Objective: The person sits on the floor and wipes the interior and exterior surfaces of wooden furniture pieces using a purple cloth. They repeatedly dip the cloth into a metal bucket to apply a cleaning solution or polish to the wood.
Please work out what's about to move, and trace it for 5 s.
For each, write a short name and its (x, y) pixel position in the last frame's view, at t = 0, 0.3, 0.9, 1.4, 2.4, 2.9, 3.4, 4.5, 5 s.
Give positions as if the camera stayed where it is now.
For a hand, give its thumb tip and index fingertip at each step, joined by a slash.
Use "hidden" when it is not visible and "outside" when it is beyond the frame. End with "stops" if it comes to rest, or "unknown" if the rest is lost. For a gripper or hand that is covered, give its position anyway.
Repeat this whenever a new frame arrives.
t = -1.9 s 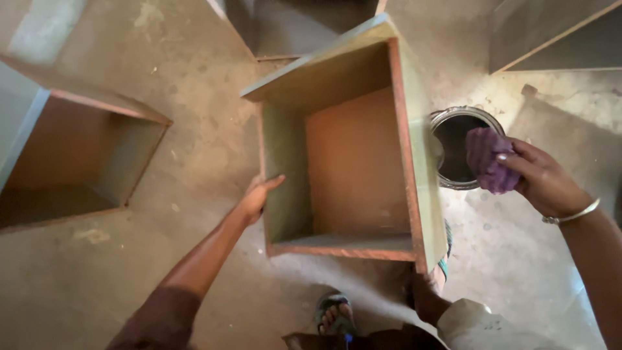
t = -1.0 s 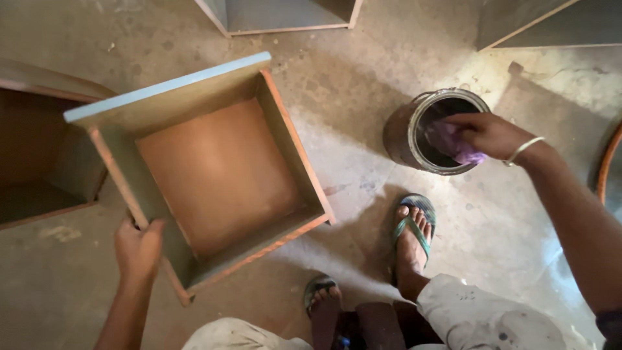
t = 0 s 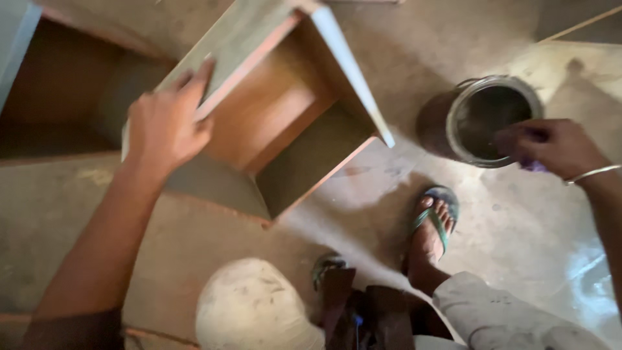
purple cloth: (523, 149) (510, 145) (524, 158) (515, 161) (500, 207) (489, 134) (469, 99) (396, 239) (399, 238)
shallow wooden drawer with gray-blue front: (267, 112) (244, 86) (268, 113) (382, 118) (443, 135) (445, 131) (449, 140) (445, 147) (450, 150)
left hand: (205, 115)/(207, 59) (217, 94)/(247, 49) (242, 98)/(286, 74) (396, 134)/(432, 126) (451, 119)/(478, 121) (446, 110)/(451, 125) (434, 101)/(461, 128) (436, 95)/(468, 123) (453, 93)/(474, 122)
right hand: (511, 139)/(512, 135) (506, 141)/(507, 135) (504, 159)/(509, 146) (503, 164)/(508, 151) (515, 216)/(504, 181) (474, 164)/(494, 125) (466, 135)/(468, 109) (400, 260)/(396, 256) (412, 255)/(411, 249)

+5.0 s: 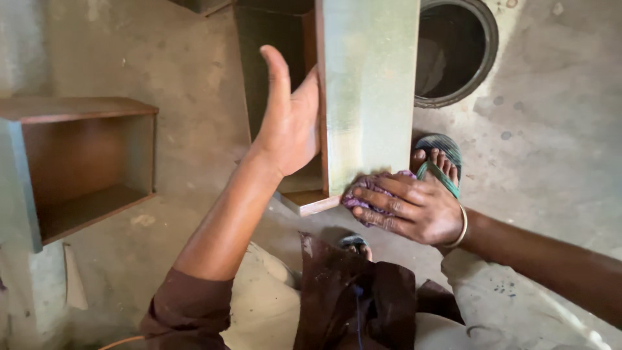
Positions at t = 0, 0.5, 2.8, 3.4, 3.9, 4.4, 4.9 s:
purple cloth: (367, 194) (399, 70) hidden outside (455, 116) (392, 53) (339, 29)
shallow wooden drawer with gray-blue front: (328, 97) (327, 97) (315, 73) (309, 78) (334, 78) (310, 78) (273, 111)
left hand: (262, 52)/(356, 47) (269, 59)/(353, 58) (264, 58)/(343, 53) (286, 62)/(333, 54) (279, 163)/(295, 132) (296, 200)/(295, 170) (265, 224)/(262, 197)
right hand: (395, 205)/(377, 202) (418, 82)/(403, 65) unknown

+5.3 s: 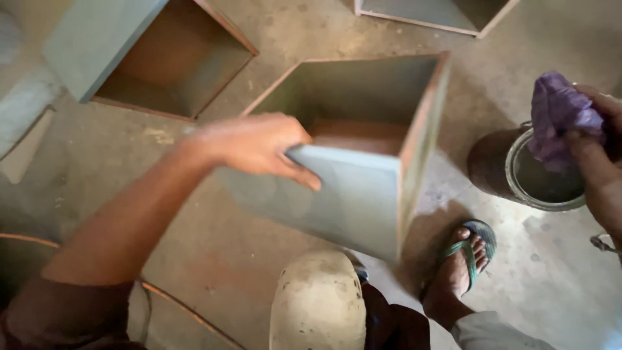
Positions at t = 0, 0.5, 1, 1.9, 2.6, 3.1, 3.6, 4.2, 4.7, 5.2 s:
purple cloth: (561, 120) (456, 129) (401, 137) hidden outside outside outside outside outside outside
shallow wooden drawer with gray-blue front: (335, 151) (174, 140) (167, 102) (164, 97) stops
deep wooden drawer with gray-blue front: (432, 15) (432, 15) (432, 15) (432, 15) (432, 15) (432, 15) outside (468, 28) (470, 51) (450, 24)
open metal bucket: (535, 167) (535, 167) (535, 167) (545, 191) outside outside stops
left hand: (312, 190)/(289, 171) (147, 105)/(150, 104) (131, 45)/(104, 26) (522, 177)/(513, 154) (591, 218)/(594, 189) (558, 62)/(515, 29) outside (535, 126)/(523, 109) (483, 89)/(489, 50) (438, 75)/(447, 51)
right hand: (566, 132)/(574, 103) (466, 132)/(457, 102) (421, 142)/(403, 125) (534, 188)/(533, 189) outside outside outside (585, 266)/(586, 258) outside (561, 4)/outside

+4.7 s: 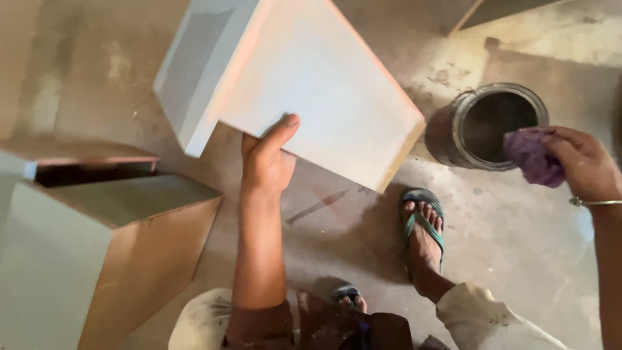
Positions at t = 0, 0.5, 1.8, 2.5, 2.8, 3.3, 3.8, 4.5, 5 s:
purple cloth: (535, 156) (250, 41) (152, 141) (358, 82) (360, 72) (406, 126) (362, 199) (261, 135) (239, 80)
deep wooden drawer with gray-blue front: (287, 87) (265, 76) (271, 57) (263, 77) (266, 70) (275, 82) (269, 81) (275, 94) (262, 98)
left hand: (294, 122)/(283, 91) (274, 120)/(269, 99) (265, 115)/(252, 80) (256, 114)/(249, 75) (256, 114)/(245, 71) (251, 112)/(247, 73) (237, 104)/(239, 75) (174, 129)/(241, 72) (190, 136)/(255, 81)
right hand: (538, 139)/(521, 129) (272, 58)/(246, 8) (207, 151)/(138, 144) (382, 102)/(355, 69) (378, 89)/(345, 61) (414, 138)/(395, 115) (378, 211)/(358, 200) (297, 149)/(256, 150) (290, 107)/(248, 99)

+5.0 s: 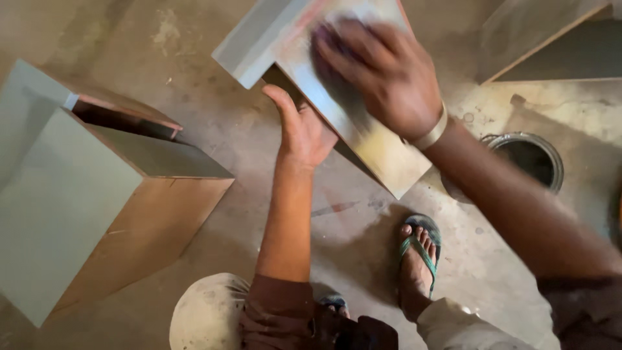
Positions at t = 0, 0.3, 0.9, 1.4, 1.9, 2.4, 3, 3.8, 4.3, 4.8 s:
purple cloth: (337, 47) (416, 162) (421, 72) (526, 191) (522, 193) (518, 195) (526, 210) (501, 196) (469, 193) (428, 190)
deep wooden drawer with gray-blue front: (326, 78) (335, 79) (353, 73) (391, 92) (373, 129) (333, 134) (318, 140) (314, 131) (341, 127) (346, 108)
left hand: (265, 88)/(336, 57) (300, 81)/(325, 56) (319, 91)/(340, 66) (327, 147)/(367, 83) (362, 150)/(377, 125) (328, 142)/(346, 122) (295, 120)/(306, 131) (336, 24)/(305, 48) (426, 64)/(369, 76) (437, 70)/(387, 70)
right hand: (371, 86)/(343, 65) (426, 175)/(408, 156) (436, 102)/(423, 69) (523, 199)/(533, 179) (504, 194)/(503, 189) (535, 192)/(521, 178) (532, 198)/(515, 184) (496, 198)/(487, 181) (463, 199)/(466, 195) (438, 195)/(431, 162)

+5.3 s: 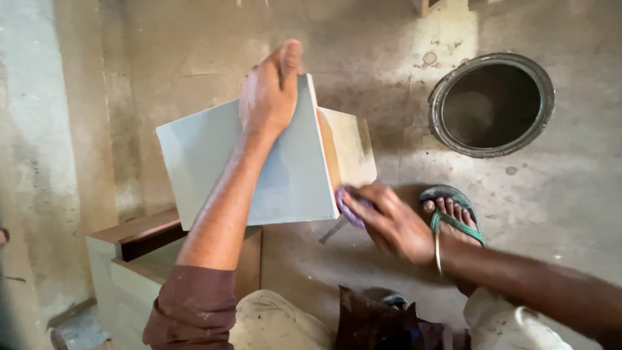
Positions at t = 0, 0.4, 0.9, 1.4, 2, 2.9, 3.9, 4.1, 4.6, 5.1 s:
purple cloth: (352, 206) (328, 70) (404, 169) (519, 159) (417, 136) (387, 188) (372, 199) (391, 174) (392, 178) (391, 167)
deep wooden drawer with gray-blue front: (267, 160) (271, 159) (269, 154) (261, 150) (279, 151) (324, 163) (332, 162) (338, 154) (343, 145) (339, 145)
left hand: (295, 46)/(295, 67) (283, 47)/(290, 52) (310, 40)/(296, 57) (332, 154)/(335, 147) (356, 164)/(355, 159) (376, 91)/(358, 62) (374, 83)/(355, 69) (387, 91)/(368, 73) (393, 91)/(372, 77) (386, 87)/(366, 74)
right hand: (367, 216)/(342, 185) (345, 101)/(329, 62) (420, 206)/(406, 166) (517, 186)/(509, 131) (421, 136)/(413, 121) (390, 186)/(389, 169) (383, 219)/(382, 195) (393, 180)/(391, 162) (398, 187)/(395, 167) (399, 173)/(394, 153)

